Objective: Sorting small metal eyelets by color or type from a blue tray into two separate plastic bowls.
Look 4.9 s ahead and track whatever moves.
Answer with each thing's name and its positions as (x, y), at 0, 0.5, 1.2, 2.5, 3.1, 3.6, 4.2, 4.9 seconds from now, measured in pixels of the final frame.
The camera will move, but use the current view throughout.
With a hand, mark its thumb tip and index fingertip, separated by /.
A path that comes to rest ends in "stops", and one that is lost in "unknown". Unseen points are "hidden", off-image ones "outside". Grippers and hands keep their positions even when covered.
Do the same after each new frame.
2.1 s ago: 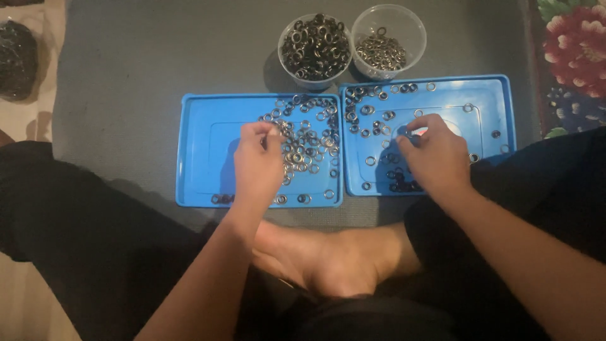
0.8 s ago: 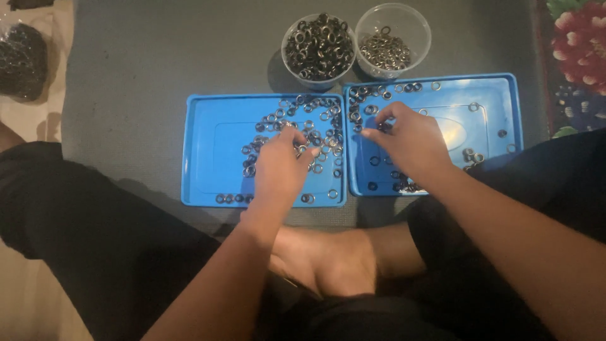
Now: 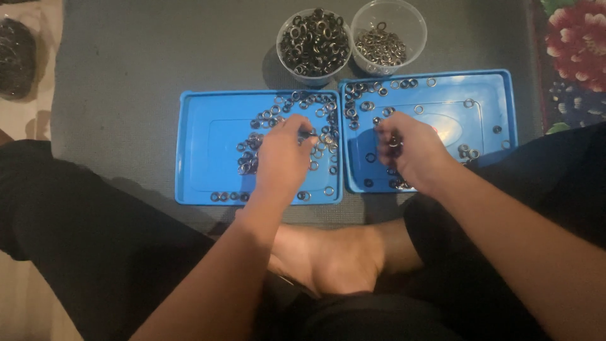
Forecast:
handful of dark metal eyelets: (395, 143) (405, 152) (420, 164) (431, 162) stops
small bunch of dark eyelets: (303, 135) (288, 146) (266, 164) hidden (254, 174) (265, 175) (254, 170) (250, 170)
left hand: (314, 141)/(310, 134) (310, 147)/(309, 139) (279, 155)/(269, 157) (268, 147)/(272, 153) (240, 157)/(261, 170) (287, 175)/(271, 175) (269, 165)/(258, 164) (262, 161)/(250, 162)
right hand: (380, 125)/(385, 132) (360, 130)/(368, 125) (405, 147)/(408, 145) (419, 127)/(427, 149) stops

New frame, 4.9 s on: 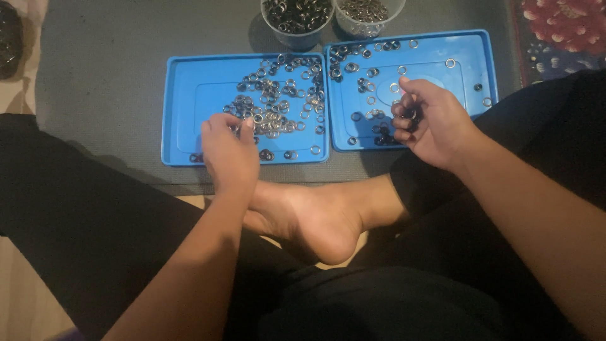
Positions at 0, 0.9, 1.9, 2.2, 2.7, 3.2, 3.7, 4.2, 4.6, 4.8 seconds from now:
small bunch of dark eyelets: (236, 131) hidden hidden (239, 124) (247, 123) (255, 121) hidden hidden hidden hidden
left hand: (247, 121)/(236, 123) (247, 117)/(244, 121) (241, 117)/(240, 126) (251, 111)/(245, 120) (246, 117)/(237, 126) (269, 118)/(255, 118) (279, 114)/(260, 106) (291, 119)/(276, 104) (285, 118)/(271, 123) (272, 106)/(261, 119)

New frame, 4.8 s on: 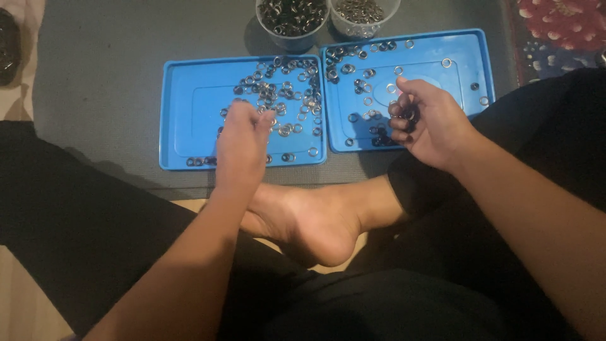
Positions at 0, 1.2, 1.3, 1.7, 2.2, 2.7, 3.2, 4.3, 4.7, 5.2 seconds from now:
left hand: (266, 111)/(256, 124) (269, 121)/(254, 128) (263, 121)/(254, 132) (232, 121)/(214, 123) (213, 118)/(203, 114) (207, 121)/(206, 119) (223, 128)/(223, 126) (241, 114)/(232, 115) (212, 120)/(207, 115) (236, 120)/(224, 125)

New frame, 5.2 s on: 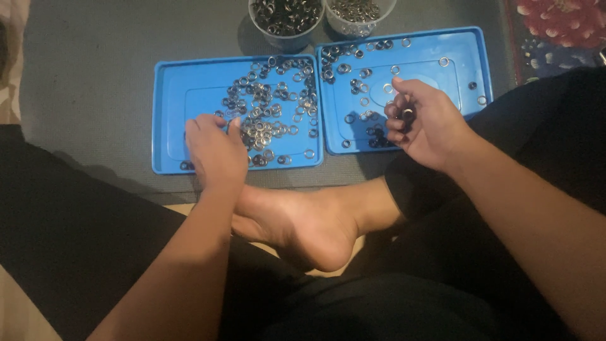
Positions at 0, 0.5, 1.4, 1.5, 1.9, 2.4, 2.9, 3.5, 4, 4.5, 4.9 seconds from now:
handful of dark metal eyelets: (407, 116) hidden hidden hidden hidden (407, 110) (427, 101) hidden hidden (409, 123) hidden
small bunch of dark eyelets: (224, 128) (223, 125) (220, 125) (223, 119) (255, 115) (249, 115) (243, 115) hidden hidden hidden outside
left hand: (233, 120)/(221, 125) (223, 122)/(219, 122) (233, 107)/(225, 122) (239, 104)/(228, 112) (271, 111)/(255, 109) (269, 100)/(252, 102) (236, 107)/(252, 107) (239, 103)/(251, 123) (301, 107)/(301, 125) (260, 90)/(271, 99) outside
right hand: (396, 76)/(403, 101) (390, 85)/(395, 106) (379, 130)/(393, 113) (382, 138)/(394, 126) (379, 129)/(388, 126) (393, 91)/(392, 95) (420, 77)/(406, 80) (372, 83)/(385, 87) (391, 89)/(396, 101) (393, 107)/(386, 111) (385, 104)/(388, 118)

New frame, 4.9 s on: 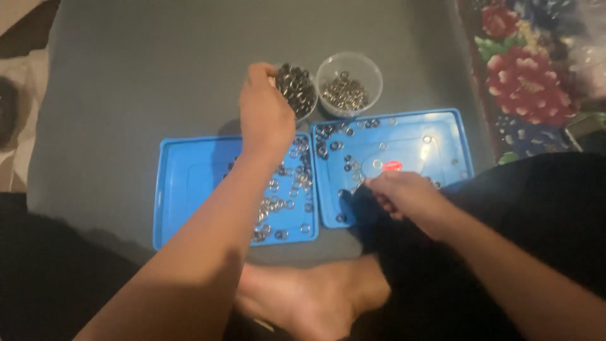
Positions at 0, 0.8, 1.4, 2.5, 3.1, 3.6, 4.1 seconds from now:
small bunch of silver eyelets: hidden hidden hidden hidden hidden (376, 185) (389, 175)
left hand: (265, 93)/(273, 74) (285, 99)/(278, 84) (241, 193)/(227, 171) (242, 190)/(236, 172) (294, 221)/(271, 171) (247, 193)/(246, 176) (259, 205)/(242, 200)
right hand: (371, 185)/(374, 199) (374, 187)/(376, 188) (289, 103)/(290, 102) (324, 86)/(328, 81) (345, 204)/(347, 176) (361, 192)/(357, 180) (376, 177)/(373, 165)

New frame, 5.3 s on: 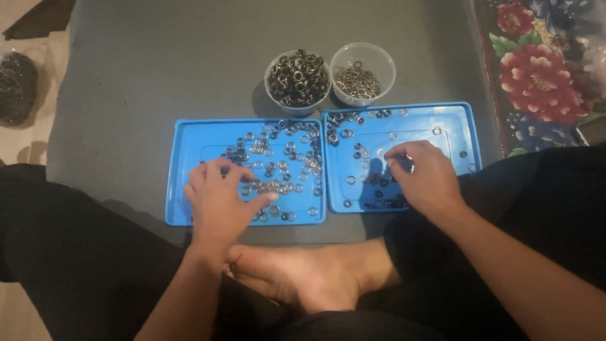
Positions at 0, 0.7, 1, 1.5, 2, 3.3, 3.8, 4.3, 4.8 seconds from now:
small bunch of silver eyelets: (408, 162) (406, 162) (405, 161) (401, 153) (385, 162) hidden (426, 143) hidden hidden
few black metal eyelets: hidden hidden (259, 186) (264, 188) (265, 186) (246, 176) (246, 165) (246, 167) (261, 198)
left hand: (271, 198)/(252, 183) (275, 196)/(261, 179) (273, 192)/(264, 186) (278, 193)/(271, 186) (280, 192)/(275, 186) (263, 175)/(255, 174) (255, 169)/(249, 170) (254, 172)/(248, 172) (270, 207)/(265, 196)
right hand: (394, 161)/(391, 153) (394, 162)/(391, 154) (396, 163)/(394, 157) (387, 155)/(386, 146) (373, 167)/(375, 156) (364, 165)/(368, 160) (410, 150)/(414, 143) (389, 137)/(398, 138) (391, 142)/(395, 135)

